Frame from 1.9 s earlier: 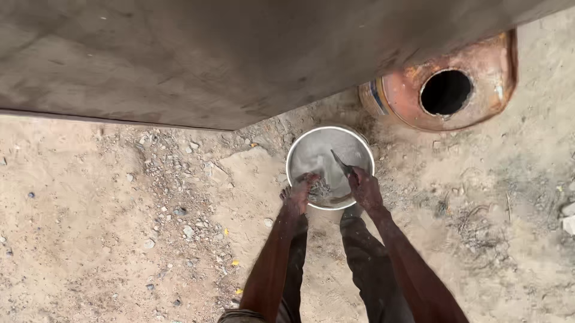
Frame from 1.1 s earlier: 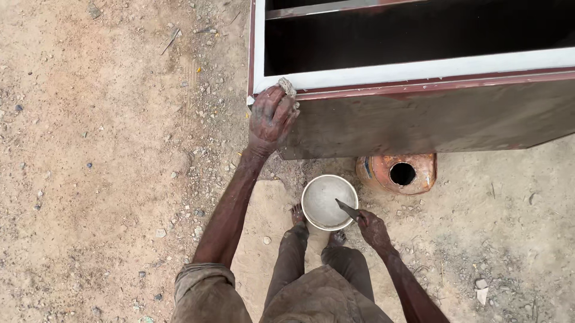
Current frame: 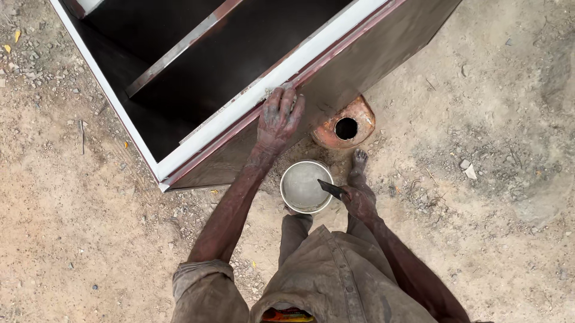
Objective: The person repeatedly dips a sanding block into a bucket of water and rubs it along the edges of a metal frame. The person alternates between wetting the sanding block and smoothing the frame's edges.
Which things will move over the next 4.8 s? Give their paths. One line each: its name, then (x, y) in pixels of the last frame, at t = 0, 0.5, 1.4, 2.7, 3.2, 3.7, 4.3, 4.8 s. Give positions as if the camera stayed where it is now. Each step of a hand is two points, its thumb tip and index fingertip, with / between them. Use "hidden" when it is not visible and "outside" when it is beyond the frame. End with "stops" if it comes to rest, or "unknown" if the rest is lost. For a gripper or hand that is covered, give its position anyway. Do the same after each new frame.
crumpled grey rag: (271, 92) outside outside (240, 225) (231, 191) (215, 210) (236, 207) (254, 181)
black sandpaper sanding block: (331, 188) (385, 152) (409, 138) (309, 169) (269, 126) (226, 140) (226, 143) (240, 133)
left hand: (292, 110)/(299, 95) outside (384, 32)/outside (218, 219)/(224, 209) (245, 187)/(236, 182) (218, 201)/(215, 200) (242, 200)/(236, 194) (261, 172)/(256, 166)
right hand: (336, 187)/(333, 180) (389, 154)/(386, 149) (408, 137)/(403, 136) (319, 175)/(318, 167) (275, 143)/(263, 127) (234, 145)/(214, 136) (254, 143)/(231, 131) (264, 142)/(247, 119)

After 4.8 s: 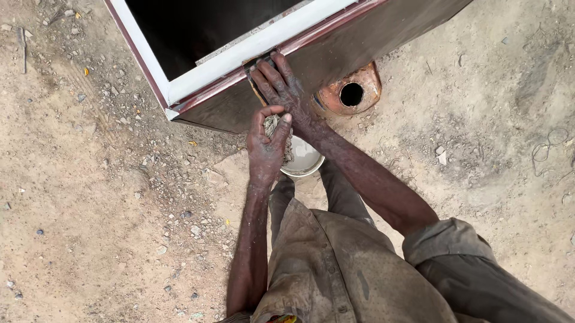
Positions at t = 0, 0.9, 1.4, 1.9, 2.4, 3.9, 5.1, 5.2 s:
crumpled grey rag: (274, 128) hidden hidden hidden (283, 104) (208, 196) (197, 186) (196, 186)
black sandpaper sanding block: (259, 72) outside outside outside outside (199, 112) (264, 106) (242, 111)
left hand: (285, 120)/(278, 112) (358, 40)/(378, 30) (345, 54)/(358, 47) (358, 48)/(372, 38) (293, 102)/(279, 88) (212, 187)/(207, 175) (206, 180)/(205, 166) (206, 180)/(206, 166)
right hand: (281, 89)/(274, 55) outside outside outside outside (223, 118)/(202, 99) (252, 116)/(241, 92) (243, 123)/(229, 99)

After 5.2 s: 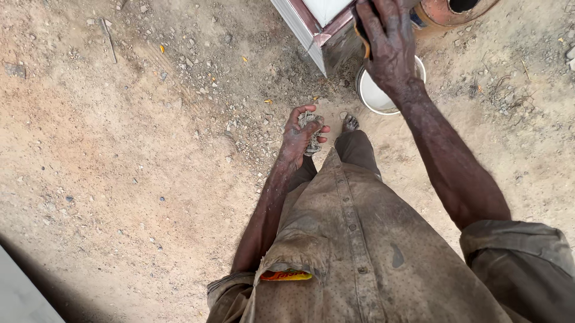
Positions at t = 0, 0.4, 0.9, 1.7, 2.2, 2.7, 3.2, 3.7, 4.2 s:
crumpled grey rag: (310, 130) (301, 128) (256, 139) (260, 125) (262, 134) (263, 142) (264, 150) hidden hidden
black sandpaper sanding block: (362, 31) (419, 28) (303, 42) (303, 38) (304, 35) (303, 35) (323, 31) (313, 37) (321, 32)
left hand: (321, 122)/(315, 109) (312, 120)/(307, 107) (271, 118)/(275, 106) (271, 127)/(274, 114) (278, 132)/(278, 130) (277, 137)/(279, 130) (291, 137)/(295, 125) (293, 129)/(311, 129) (295, 136)/(308, 129)
right hand: (359, 48)/(351, 19) (389, 43)/(406, 14) (294, 42)/(336, 24) outside (283, 32)/(331, 21) (281, 36)/(329, 25) (298, 13)/outside (300, 43)/(340, 23) (308, 35)/(354, 17)

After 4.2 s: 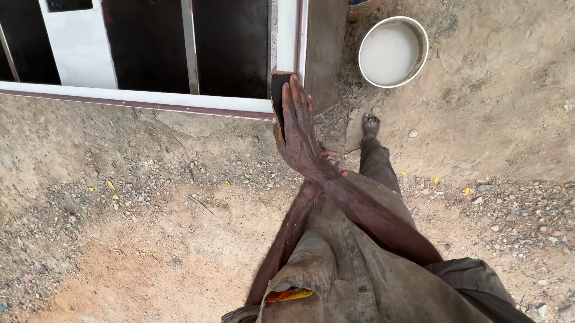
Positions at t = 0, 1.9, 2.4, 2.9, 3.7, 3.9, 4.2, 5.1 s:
black sandpaper sanding block: (280, 99) hidden outside outside outside outside hidden hidden
left hand: (337, 166)/(342, 151) (319, 124)/(330, 107) (327, 130)/(333, 115) (334, 120)/(344, 102) outside outside outside outside

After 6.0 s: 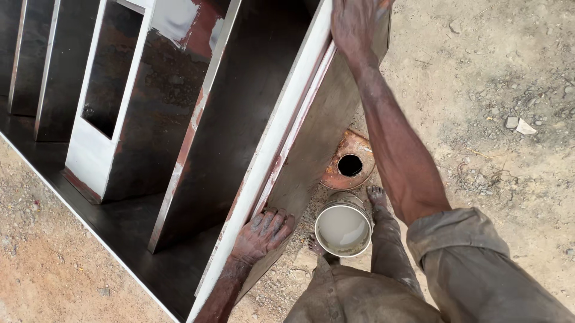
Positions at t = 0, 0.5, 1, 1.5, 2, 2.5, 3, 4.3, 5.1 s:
crumpled grey rag: hidden hidden hidden outside outside outside outside outside (283, 308)
black sandpaper sanding block: (297, 96) (307, 78) hidden hidden hidden (238, 320) (254, 262) (263, 235) (301, 128)
left hand: (282, 229)/(290, 217) (282, 230)/(293, 214) (296, 237)/(305, 225) outside/(279, 316) outside/(240, 321) outside outside/(263, 319) (291, 322)/(289, 312) (279, 295)/(276, 286)

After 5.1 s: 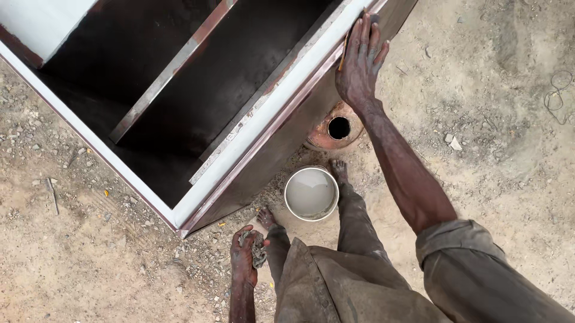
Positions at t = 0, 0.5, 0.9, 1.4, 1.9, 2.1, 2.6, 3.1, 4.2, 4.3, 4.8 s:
crumpled grey rag: (255, 249) (313, 236) (335, 230) (305, 277) (292, 273) (301, 243) (313, 199) (292, 214) (253, 113) (275, 88) outside
black sandpaper sanding block: (348, 47) outside outside (230, 167) (287, 210) (330, 208) (312, 190) (322, 194) (337, 207) (337, 201) (388, 140)
left hand: (255, 233)/(250, 226) (310, 218)/(305, 216) (331, 214)/(325, 211) (298, 263)/(291, 259) (282, 264)/(276, 262) (299, 232)/(293, 231) (318, 192)/(307, 188) (292, 206)/(286, 201) (282, 95)/(282, 70) (306, 70)/(310, 40) outside
right hand: (352, 59)/(361, 15) outside outside (252, 172)/(230, 168) (287, 210)/(278, 203) (320, 202)/(317, 197) (302, 190)/(302, 190) (307, 191)/(303, 188) (324, 197)/(322, 189) (329, 191)/(326, 182) (377, 133)/(370, 132)

